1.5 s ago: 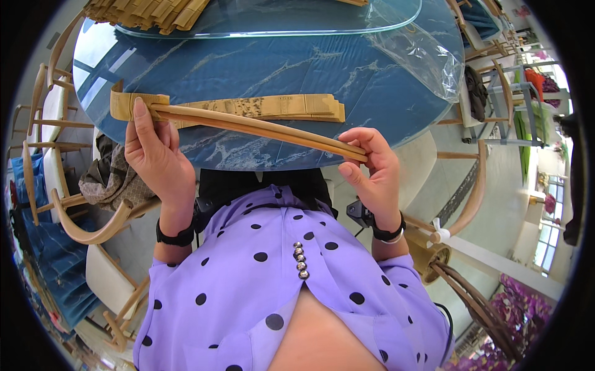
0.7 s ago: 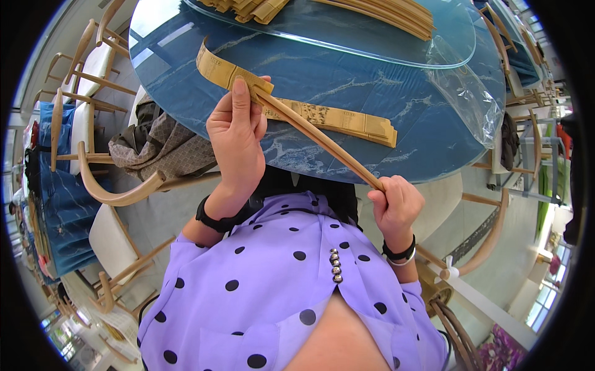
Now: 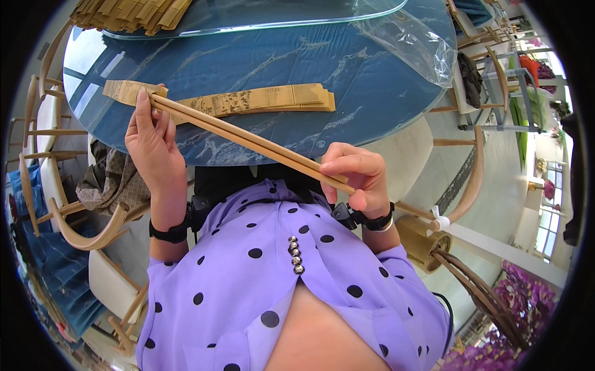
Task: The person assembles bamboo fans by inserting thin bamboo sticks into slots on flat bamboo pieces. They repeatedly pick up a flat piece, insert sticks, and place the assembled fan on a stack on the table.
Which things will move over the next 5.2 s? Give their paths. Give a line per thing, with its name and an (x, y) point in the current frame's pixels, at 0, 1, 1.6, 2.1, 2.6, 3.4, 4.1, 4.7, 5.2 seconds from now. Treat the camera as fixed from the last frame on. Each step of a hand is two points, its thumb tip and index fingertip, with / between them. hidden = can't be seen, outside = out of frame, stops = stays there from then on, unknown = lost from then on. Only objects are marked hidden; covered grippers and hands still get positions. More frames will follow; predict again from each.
gold paper chopstick sleeve: (128, 92) (141, 87) (146, 89) (148, 90) (161, 97) (170, 107) (188, 115) (199, 122) (182, 119)
pair of wooden chopsticks: (251, 141) (258, 127) (253, 129) (259, 131) (278, 145) (303, 158) (313, 166) (311, 171) (309, 176)
left hand: (137, 95)/(157, 94) (163, 99)/(187, 94) (167, 98)/(206, 97) (176, 100)/(217, 100) (180, 102)/(217, 105) (173, 105)/(216, 106) (179, 107)/(219, 108) (174, 111)/(215, 111) (150, 104)/(186, 101)
right hand: (360, 221)/(318, 166) (319, 165)/(320, 163) (318, 172)/(321, 193) (319, 170)/(322, 190) (317, 170)/(320, 189) (318, 167)/(322, 185) (317, 169)/(321, 185) (316, 170)/(321, 185) (306, 196)/(320, 187)

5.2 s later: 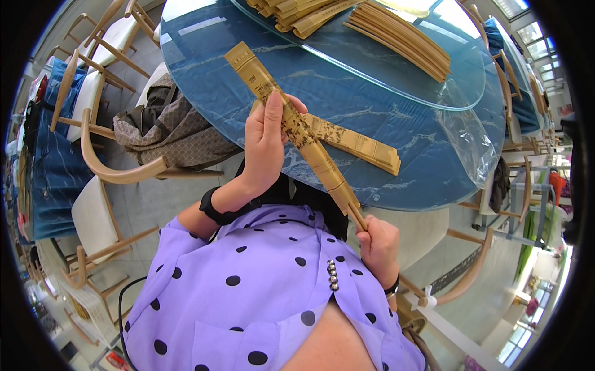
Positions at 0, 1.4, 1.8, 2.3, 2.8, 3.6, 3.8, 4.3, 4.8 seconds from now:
gold paper chopstick sleeve: (292, 122) (304, 129) (302, 129) (297, 128) (302, 130) (318, 144) (319, 140) (320, 138) (359, 16)
left hand: (273, 94)/(301, 110) (290, 102)/(315, 122) (294, 107)/(316, 125) (279, 92)/(303, 113) (298, 96)/(311, 122) (324, 105)/(325, 133) (324, 97)/(326, 127) (324, 98)/(327, 128) (337, 45)/(322, 48)
right hand: (351, 232)/(360, 230) (349, 215)/(366, 221) (348, 215)/(364, 222) (343, 217)/(356, 215) (331, 220)/(347, 214) (317, 229)/(331, 221) (322, 228)/(330, 217) (326, 226)/(326, 217) (346, 200)/(356, 187)

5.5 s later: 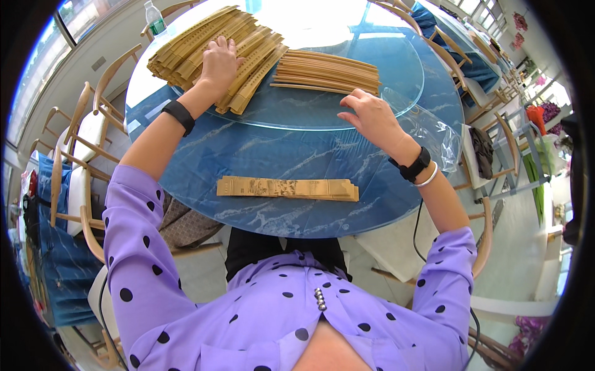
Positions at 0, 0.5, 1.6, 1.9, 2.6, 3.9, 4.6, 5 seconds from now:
gold paper chopstick sleeve: (286, 187) (286, 187) (286, 187) (286, 187) (292, 186) (276, 191) (273, 191) (266, 188)
pair of wooden chopsticks: (321, 89) (318, 87) (344, 211) (383, 197) (360, 191) (345, 202) (349, 202) (377, 211)
left hand: (241, 59)/(230, 41) (232, 71)/(225, 60) (304, 210)/(298, 167) (306, 197)/(305, 167) (295, 200)/(298, 178) (327, 230)/(332, 204) (327, 226)/(331, 206) (318, 216)/(323, 192)
right hand: (341, 116)/(346, 107) (325, 93)/(330, 87) (336, 215)/(338, 202) (371, 196)/(374, 192) (348, 195)/(347, 191) (332, 222)/(335, 222) (334, 220)/(337, 216) (372, 214)/(385, 208)

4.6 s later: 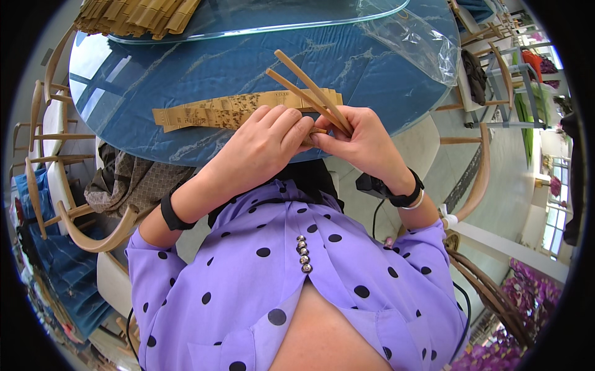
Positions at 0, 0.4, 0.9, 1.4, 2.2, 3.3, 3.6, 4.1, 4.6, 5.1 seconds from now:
gold paper chopstick sleeve: (234, 114) (224, 113) (224, 114) (217, 104) (207, 97) (173, 105) (180, 102) (184, 100) (185, 103) (174, 98)
pair of wooden chopsticks: (330, 113) (372, 124) (376, 136) (351, 136) (325, 141) (310, 133) (308, 132) (305, 134) (301, 134) (294, 128)
left hand: (306, 147)/(307, 121) (291, 136)/(293, 103) (291, 136)/(294, 103) (253, 131)/(261, 142) (248, 116)/(266, 133) (214, 111)/(238, 112) (231, 112)/(255, 108) (228, 110)/(252, 106) (216, 107)/(246, 101) (211, 104)/(244, 105)
right hand: (313, 139)/(317, 133) (363, 129)/(380, 121) (356, 141)/(372, 131) (333, 142)/(346, 128) (309, 146)/(319, 126) (336, 155)/(342, 131) (331, 151)/(337, 130) (323, 151)/(329, 131) (315, 152)/(324, 130) (318, 151)/(333, 140)

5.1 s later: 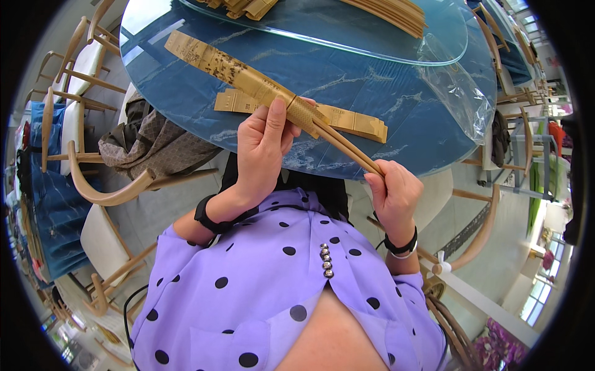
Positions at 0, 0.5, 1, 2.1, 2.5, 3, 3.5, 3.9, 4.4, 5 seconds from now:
gold paper chopstick sleeve: (247, 80) (260, 66) (250, 83) (250, 93) (260, 94) (264, 98) (256, 98) (262, 94) (259, 97) (265, 100)
pair of wooden chopsticks: (342, 145) (347, 140) (341, 148) (348, 163) (356, 168) (351, 167) (345, 164) (341, 164) (355, 169) (348, 171)
left hand: (280, 99)/(308, 110) (301, 105)/(316, 118) (282, 104)/(306, 113) (268, 98)/(305, 113) (279, 102)/(315, 117) (265, 95)/(300, 113) (258, 95)/(291, 112) (275, 103)/(307, 118) (259, 90)/(289, 104) (257, 91)/(288, 103)
right hand: (358, 173)/(373, 167) (359, 171)/(373, 165) (358, 176)/(372, 171) (347, 178)/(360, 172) (348, 175)/(361, 170) (339, 174)/(356, 165) (339, 178)/(360, 172) (331, 176)/(354, 172) (345, 177)/(361, 178) (336, 179)/(360, 179)

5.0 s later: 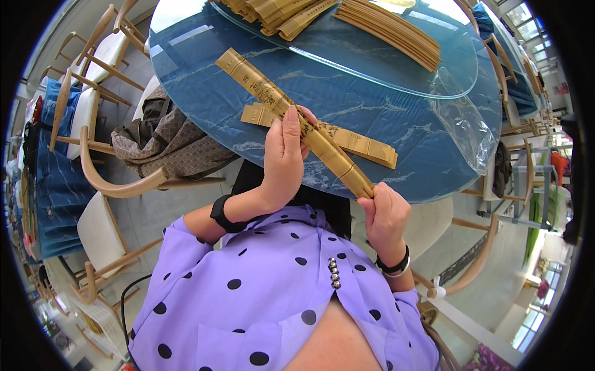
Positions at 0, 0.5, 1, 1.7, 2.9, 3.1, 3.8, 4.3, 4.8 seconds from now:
gold paper chopstick sleeve: (294, 119) (298, 117) (305, 124) (315, 124) (323, 100) (343, 1) outside hidden hidden
pair of wooden chopsticks: hidden hidden hidden hidden hidden hidden hidden (385, 38) (377, 49)
left hand: (288, 109)/(314, 124) (292, 105)/(312, 120) (296, 99)/(318, 129) (318, 108)/(326, 137) (332, 119)/(338, 136) (325, 46)/(318, 46) outside (310, 155)/(319, 133) (296, 169)/(300, 158)
right hand: (349, 197)/(370, 199) (345, 201)/(354, 174) (340, 215)/(345, 194) (334, 212)/(341, 201) (337, 202)/(338, 185) (343, 198)/(356, 178) (365, 183)/(374, 174) (403, 57)/(410, 54) (392, 60)/(398, 57)

